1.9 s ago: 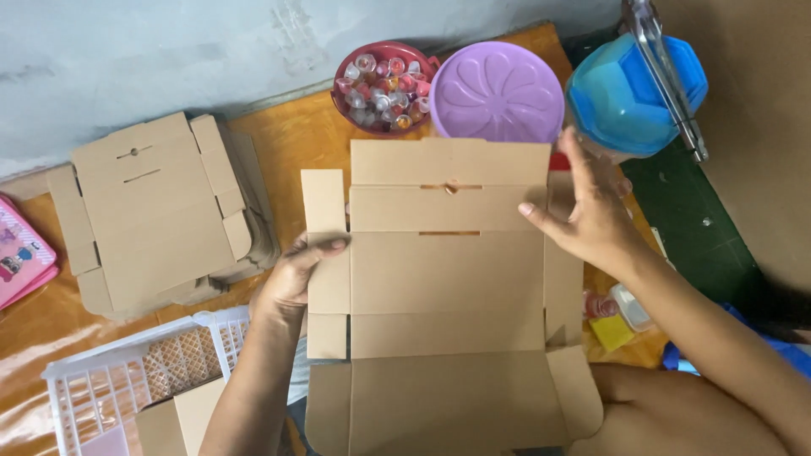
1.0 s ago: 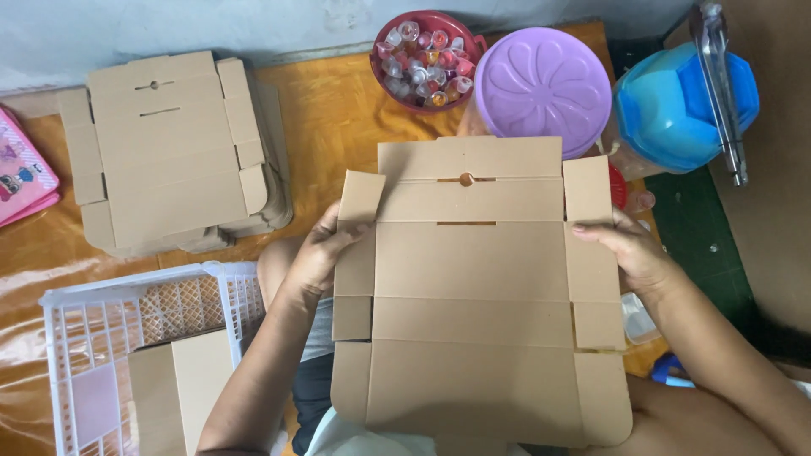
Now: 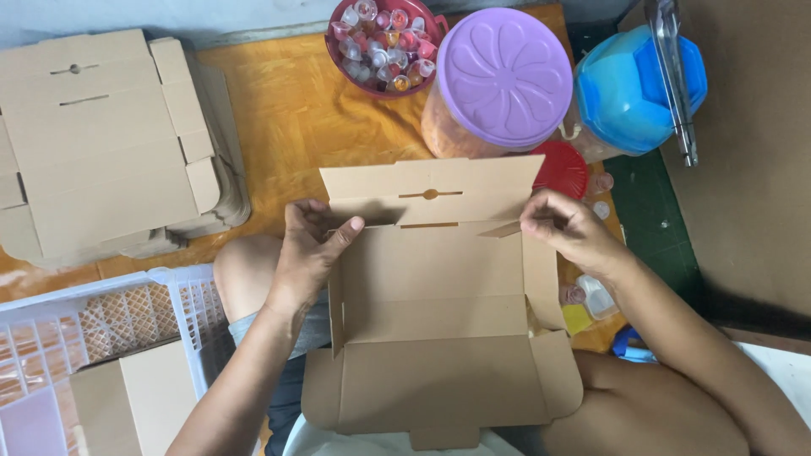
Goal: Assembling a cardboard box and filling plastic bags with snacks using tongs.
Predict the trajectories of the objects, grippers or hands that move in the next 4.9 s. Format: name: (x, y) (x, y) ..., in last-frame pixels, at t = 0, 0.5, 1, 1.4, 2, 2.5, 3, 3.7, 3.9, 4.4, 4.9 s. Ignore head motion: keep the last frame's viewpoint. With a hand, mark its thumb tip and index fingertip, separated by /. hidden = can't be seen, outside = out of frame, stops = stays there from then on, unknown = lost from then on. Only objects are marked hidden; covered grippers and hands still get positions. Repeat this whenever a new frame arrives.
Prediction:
brown cardboard box: (437, 299) (439, 316) (443, 319) (443, 322) (438, 323) (442, 320) (442, 326) (441, 324) (442, 326) (442, 328) (455, 322)
left hand: (364, 226)/(326, 209) (372, 239)/(359, 239) (370, 245)/(359, 245) (381, 240)/(367, 244) (393, 230)/(381, 225) (342, 212)/(378, 214) (355, 218)/(387, 215) (363, 248)/(379, 202) (362, 251)/(377, 207) (360, 253)/(377, 210) (372, 236)/(380, 218)
right hand: (524, 228)/(521, 218) (512, 232)/(507, 219) (511, 232)/(511, 226) (502, 242)/(520, 252) (501, 239)/(513, 258) (513, 240)/(510, 231) (512, 242)/(509, 234) (518, 253)/(508, 219) (517, 260)/(502, 220) (521, 262)/(503, 221) (522, 247)/(505, 191)

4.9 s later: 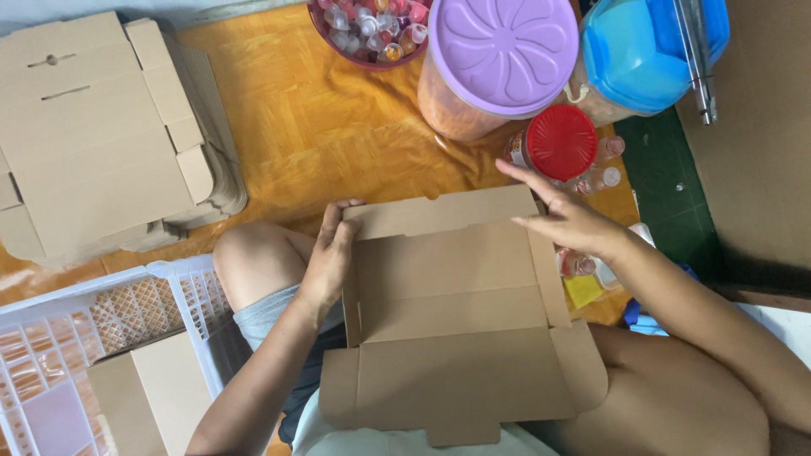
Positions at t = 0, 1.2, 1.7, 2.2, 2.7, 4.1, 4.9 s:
brown cardboard box: (452, 304) (472, 256) (475, 262) (473, 256) (467, 247) (476, 247) (473, 252)
left hand: (360, 222)/(368, 203) (374, 133)/(374, 107) (380, 155)/(380, 133) (377, 156)/(377, 136) (377, 159)/(377, 134) (404, 183)/(401, 127) (405, 177)/(401, 134)
right hand: (517, 222)/(496, 164) (563, 126)/(549, 97) (559, 133)/(546, 109) (552, 170)/(545, 107) (562, 172)/(551, 102) (550, 159)/(566, 103) (533, 170)/(544, 113)

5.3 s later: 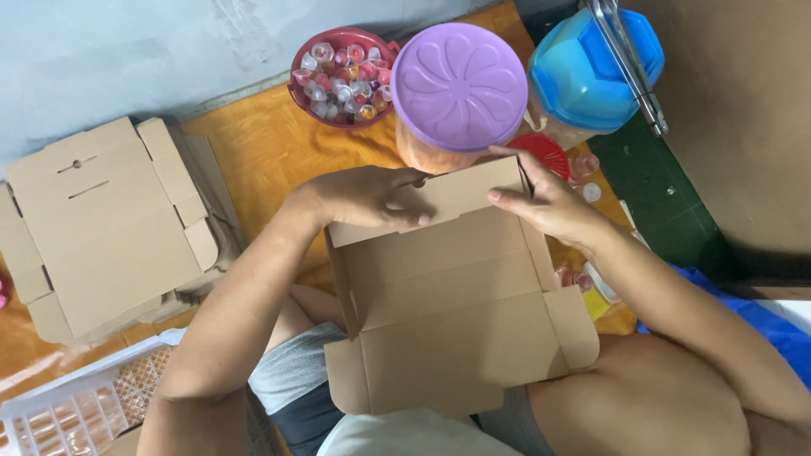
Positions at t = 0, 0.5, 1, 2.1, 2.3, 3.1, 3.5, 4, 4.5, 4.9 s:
brown cardboard box: (450, 281) (439, 267) (438, 255) (443, 270) (448, 270) (450, 233) (448, 242) (432, 223) (418, 217) (429, 223)
left hand: (429, 220)/(419, 186) (415, 209)/(408, 182) (411, 212)/(410, 180) (406, 187)/(407, 173) (413, 186)/(414, 164) (295, 234)/(340, 213) (346, 240)/(341, 238) (335, 194)/(335, 169) (318, 189)/(302, 151) (338, 201)/(311, 150)
right hand: (487, 202)/(490, 148) (490, 185)/(498, 151) (503, 180)/(486, 151) (510, 159)/(488, 152) (514, 155)/(496, 148) (566, 142)/(556, 154) (550, 141)/(546, 160) (560, 128)/(541, 110) (513, 184)/(519, 120) (525, 170)/(520, 140)

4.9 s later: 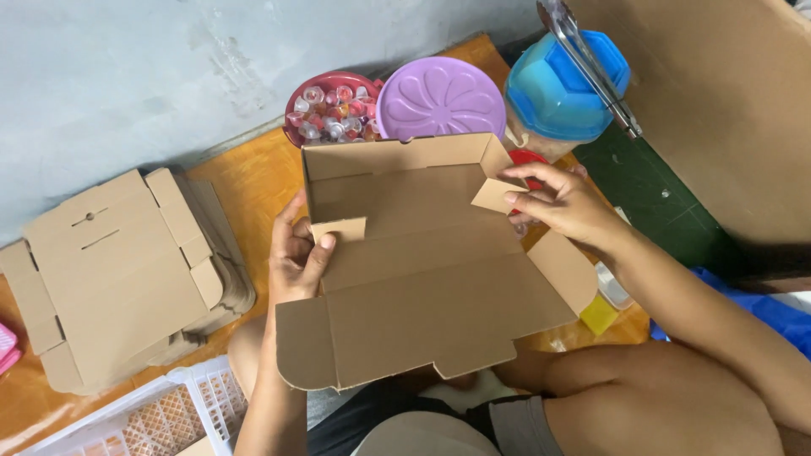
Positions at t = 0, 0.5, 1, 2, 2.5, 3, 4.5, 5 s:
brown cardboard box: (421, 251) (428, 246) (433, 248) (428, 219) (430, 195) (430, 194) (463, 217) (462, 228)
left hand: (331, 236)/(304, 191) (316, 217)/(314, 249) (334, 231)/(320, 212) (356, 252)/(345, 239) (336, 240)/(318, 221) (338, 242)/(313, 234) (362, 296)/(323, 262) (371, 313)/(352, 255)
right hand: (511, 193)/(505, 164) (523, 204)/(519, 179) (530, 214)/(526, 192) (552, 198)/(513, 190) (629, 163)/(536, 190) (579, 198)/(553, 182) (616, 189)/(583, 161) (596, 188)/(570, 161)

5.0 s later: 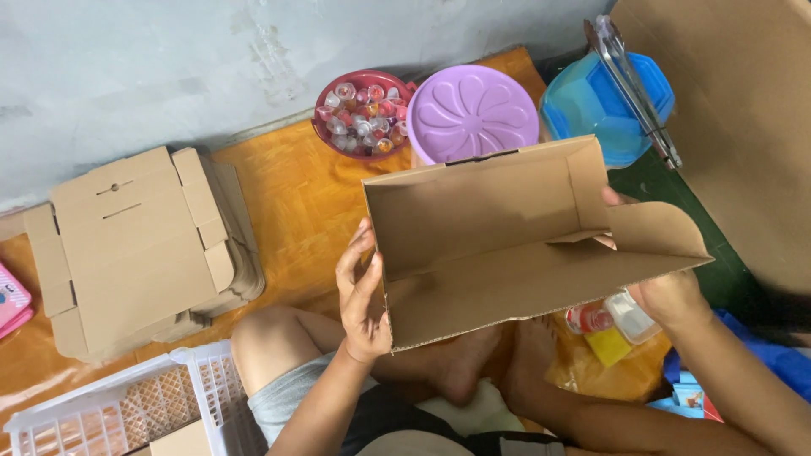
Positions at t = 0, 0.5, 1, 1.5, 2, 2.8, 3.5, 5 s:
brown cardboard box: (494, 241) (495, 222) (478, 220) (482, 233) (479, 222) (485, 244) (476, 239) (474, 234)
left hand: (395, 315)/(383, 255) (393, 290)/(385, 266) (378, 290)/(373, 266) (387, 300)/(364, 268) (388, 286)/(370, 268) (382, 292)/(356, 275) (380, 284)/(347, 210) (397, 247)/(374, 223)
right hand: (635, 216)/(609, 186) (625, 220)/(607, 193) (631, 223)/(617, 201) (606, 243)/(607, 217) (590, 257)/(594, 219) (582, 293)/(612, 190) (573, 291)/(570, 226) (573, 228)/(574, 177)

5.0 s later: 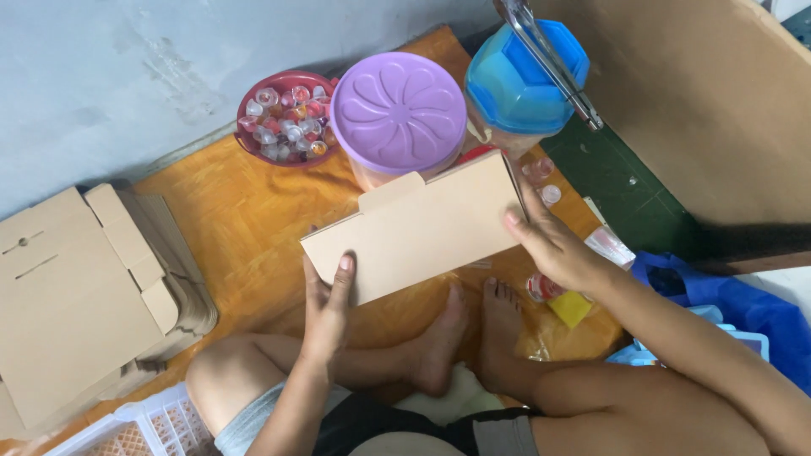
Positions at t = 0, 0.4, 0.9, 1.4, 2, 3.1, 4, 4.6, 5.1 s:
brown cardboard box: (416, 231) (427, 223) (423, 226) (458, 298) (492, 284) (496, 331) (269, 228) (203, 199) (178, 199)
left hand: (341, 257)/(315, 235) (348, 254)/(344, 243) (350, 261)/(312, 236) (427, 331)/(427, 290) (374, 264)/(401, 225) (403, 324)/(405, 242) (232, 270)/(196, 262) (182, 250)/(152, 252) (173, 237)/(129, 257)
right hand: (507, 212)/(503, 157) (499, 238)/(500, 167) (513, 208)/(514, 167) (506, 227)/(497, 188) (513, 223)/(495, 211) (481, 270)/(463, 269) (495, 242)/(480, 233) (451, 241)/(435, 222) (333, 161)/(332, 142)

